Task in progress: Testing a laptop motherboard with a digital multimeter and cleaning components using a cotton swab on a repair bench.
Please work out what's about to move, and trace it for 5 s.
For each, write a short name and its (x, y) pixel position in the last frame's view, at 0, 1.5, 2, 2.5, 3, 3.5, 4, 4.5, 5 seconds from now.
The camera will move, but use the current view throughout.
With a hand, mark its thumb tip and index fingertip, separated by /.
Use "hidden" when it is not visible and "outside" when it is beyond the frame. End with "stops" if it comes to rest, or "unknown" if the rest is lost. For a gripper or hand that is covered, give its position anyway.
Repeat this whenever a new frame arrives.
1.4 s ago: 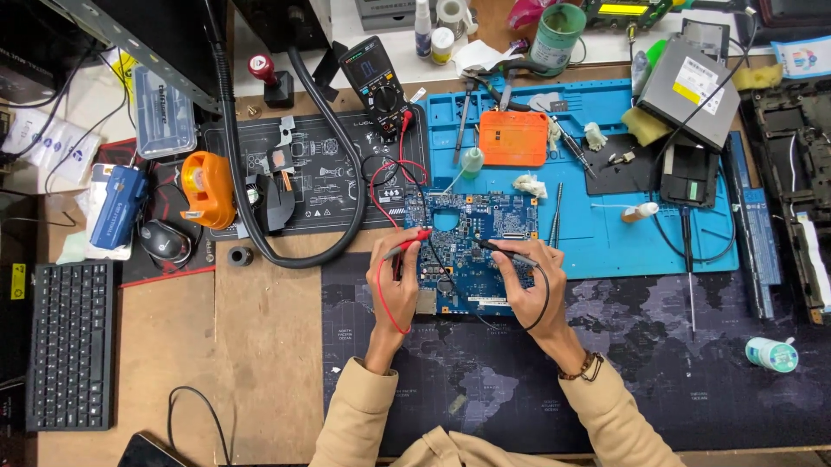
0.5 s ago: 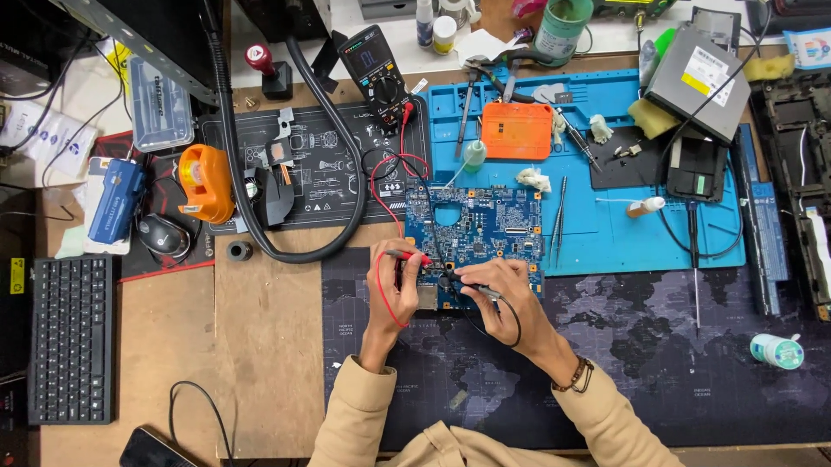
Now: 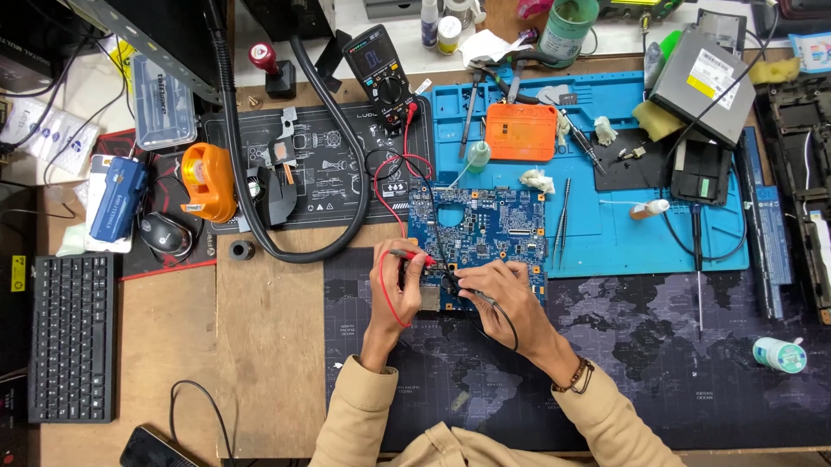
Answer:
red multimeter probe: (413, 257) (413, 237) (413, 239) (416, 239) (419, 241) (418, 240) (425, 240) (446, 236) (457, 235)
black multimeter probe: (467, 288) (465, 289) (464, 290) (464, 289) (463, 290) (463, 288) (471, 289) (524, 249) (523, 244)
left hand: (419, 252)/(426, 263) (425, 237)/(428, 246) (422, 239)/(424, 246) (425, 240)/(427, 247) (429, 240)/(431, 251) (430, 240)/(433, 249) (435, 241)/(435, 251) (455, 237)/(459, 234) (469, 238)/(468, 231)
right hand: (460, 291)/(457, 285) (469, 296)/(460, 297) (468, 295)/(460, 295) (468, 293)/(458, 292) (475, 294)/(460, 293) (469, 291)/(456, 290) (467, 289)/(460, 290) (523, 248)/(520, 244) (517, 241)/(516, 238)

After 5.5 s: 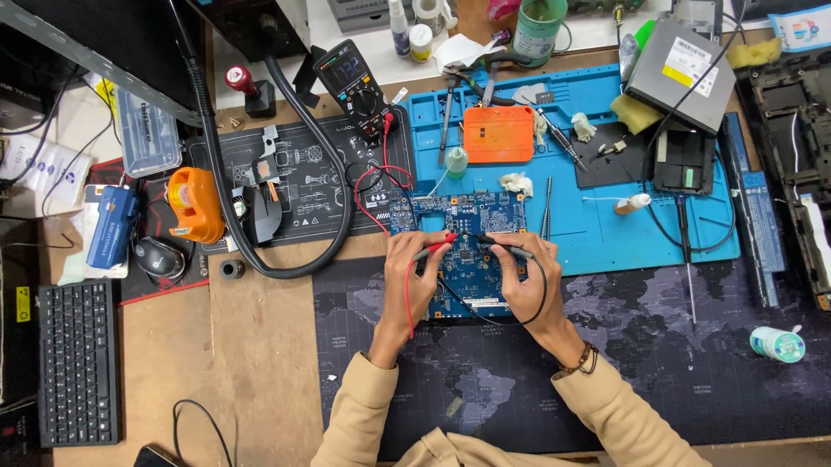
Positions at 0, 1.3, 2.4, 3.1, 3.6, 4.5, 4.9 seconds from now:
red multimeter probe: (436, 244) (435, 242) (427, 210) stops
black multimeter probe: (501, 245) (502, 245) (499, 244) (497, 245) (502, 249) (468, 271) (469, 270)
left hand: (449, 246)/(447, 240) (449, 242)/(449, 239) (437, 206)/(437, 207) stops
right hand: (496, 243)/(494, 240) (494, 243)/(494, 242) (487, 239)/(487, 239) (489, 242)/(489, 242) (499, 248)/(495, 243) (469, 275)/(448, 271) (470, 275)/(448, 269)

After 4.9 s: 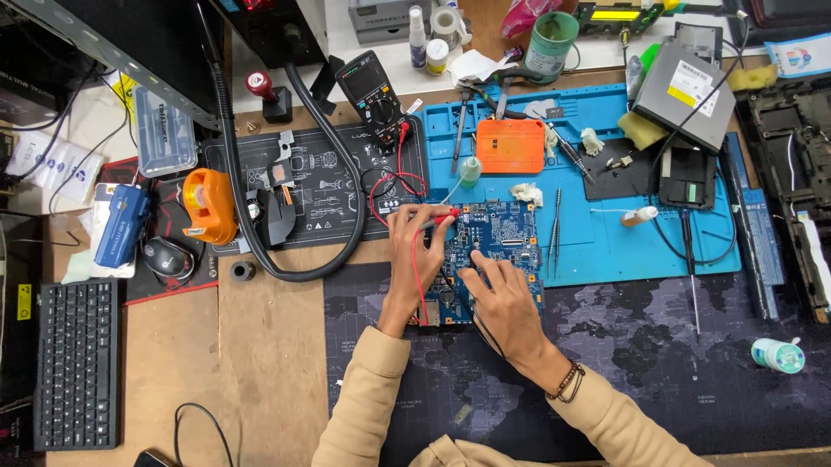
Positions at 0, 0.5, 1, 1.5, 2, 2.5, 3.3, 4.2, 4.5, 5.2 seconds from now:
black multimeter probe: (480, 276) (478, 275) (477, 273) (472, 270) (477, 260) (515, 253) (515, 255) (469, 296) (466, 293) (467, 281)
right hand: (481, 282)/(461, 276) (481, 280)/(461, 274) (482, 278)/(462, 272) (485, 272)/(463, 261) (487, 261)/(467, 258) (517, 250)/(507, 249) (506, 249)/(497, 246) (470, 283)/(460, 276) (468, 281)/(458, 275) (478, 275)/(465, 272)

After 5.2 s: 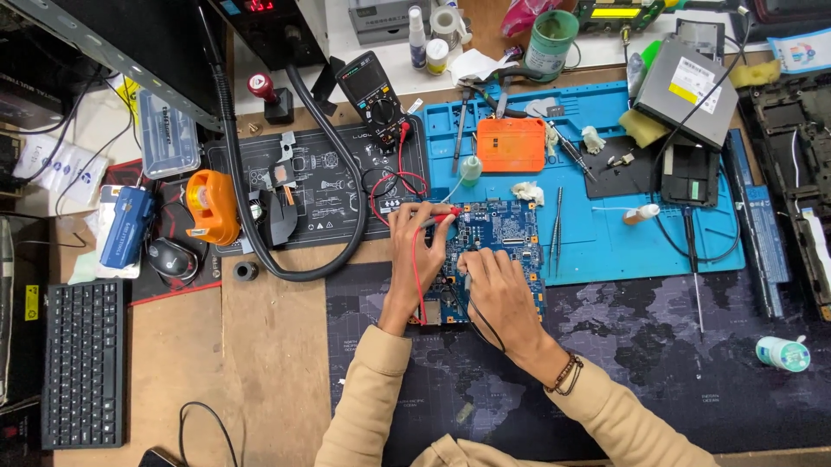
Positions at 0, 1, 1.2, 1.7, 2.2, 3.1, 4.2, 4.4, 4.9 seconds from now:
red multimeter probe: (441, 217) (441, 217) (441, 217) (442, 217) (471, 240) (514, 256) (493, 272) (492, 274) (483, 269)
black multimeter probe: (467, 280) (468, 270) (468, 270) (473, 273) (493, 276) (487, 267) (437, 211) stops
left hand: (452, 216)/(452, 214) (453, 217)/(452, 214) (452, 217)/(451, 214) (453, 218)/(451, 215) (471, 255)/(485, 232) (479, 265)/(498, 232) (449, 209)/(455, 205) stops
right hand: (479, 274)/(466, 271) (485, 270)/(467, 270) (485, 270)/(467, 269) (486, 270)/(468, 270) (478, 273)/(474, 260) (497, 259)/(505, 247) (484, 274)/(484, 266) (482, 274)/(482, 268) (476, 274)/(476, 268)

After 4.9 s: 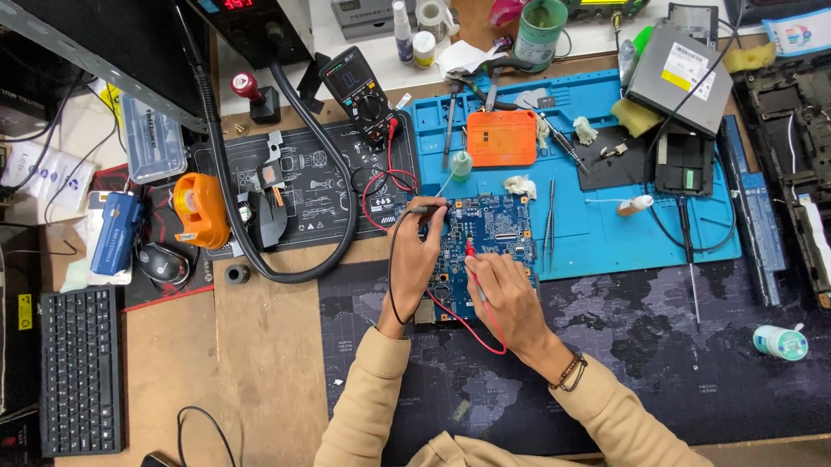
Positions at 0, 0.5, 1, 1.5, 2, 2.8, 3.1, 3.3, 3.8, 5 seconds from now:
red multimeter probe: (475, 266) (462, 287) (465, 285) (475, 266) (497, 255) (497, 256) (498, 256) (498, 256) (498, 257) (509, 213)
black multimeter probe: (427, 209) (428, 210) (429, 210) (430, 209) (429, 210) (430, 209) (430, 209) (429, 208) (428, 208) (499, 216)
left hand: (442, 208)/(447, 203) (441, 208)/(447, 203) (442, 210)/(447, 203) (443, 210)/(448, 204) (441, 209)/(447, 203) (443, 209)/(448, 204) (443, 209)/(449, 203) (442, 208)/(448, 202) (443, 208)/(449, 202) (368, 261)/(385, 266)
right hand: (468, 271)/(469, 265) (461, 267)/(459, 266) (463, 266)/(463, 266) (469, 268)/(469, 268) (492, 254)/(491, 253) (491, 252)/(490, 253) (491, 253)/(491, 255) (491, 253)/(490, 255) (490, 254)/(489, 254) (498, 219)/(485, 220)

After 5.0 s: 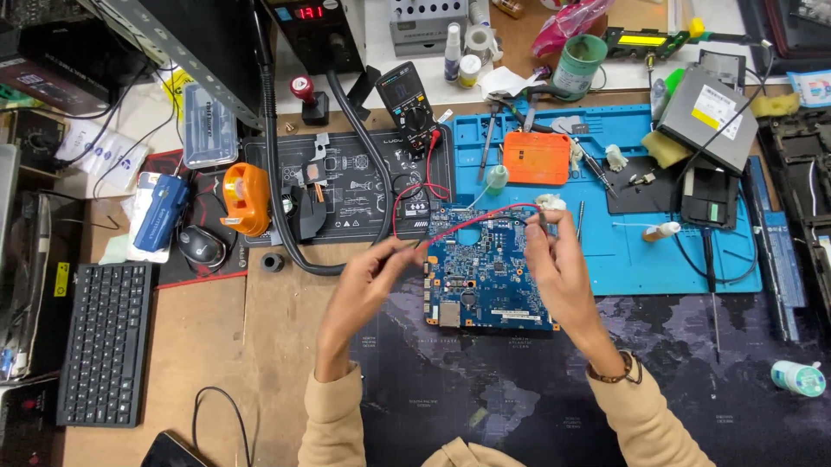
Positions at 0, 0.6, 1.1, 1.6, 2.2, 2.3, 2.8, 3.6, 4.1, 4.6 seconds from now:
red multimeter probe: (543, 226) (406, 283) (390, 276) (385, 275) stops
black multimeter probe: (534, 227) (401, 288) (377, 280) (373, 279) stops
metal tweezers: (579, 221) (579, 221) (579, 221) (579, 221) (579, 221) (579, 221) (588, 232) (588, 242) stops
small amber needle-tip bottle: (661, 231) (661, 231) (661, 231) (661, 231) (661, 231) (661, 231) (661, 231) (658, 229) (525, 262) (510, 263)
left hand: (413, 254)/(427, 262) (305, 210)/(306, 191) (358, 221)/(349, 195) (406, 238)/(400, 211) (445, 254)/(443, 241) (454, 253)/(452, 239) (468, 250)/(464, 238) (453, 240)/(462, 233) (442, 240)/(451, 233) (442, 241)/(451, 234)
right hand: (537, 228)/(523, 228) (404, 288)/(394, 261) (375, 289)/(373, 254) (435, 305)/(422, 294) (582, 248)/(600, 228) (579, 245)/(601, 222) (590, 247)/(595, 223) (642, 230)/(659, 222) (517, 267)/(526, 253) (505, 269)/(508, 254)

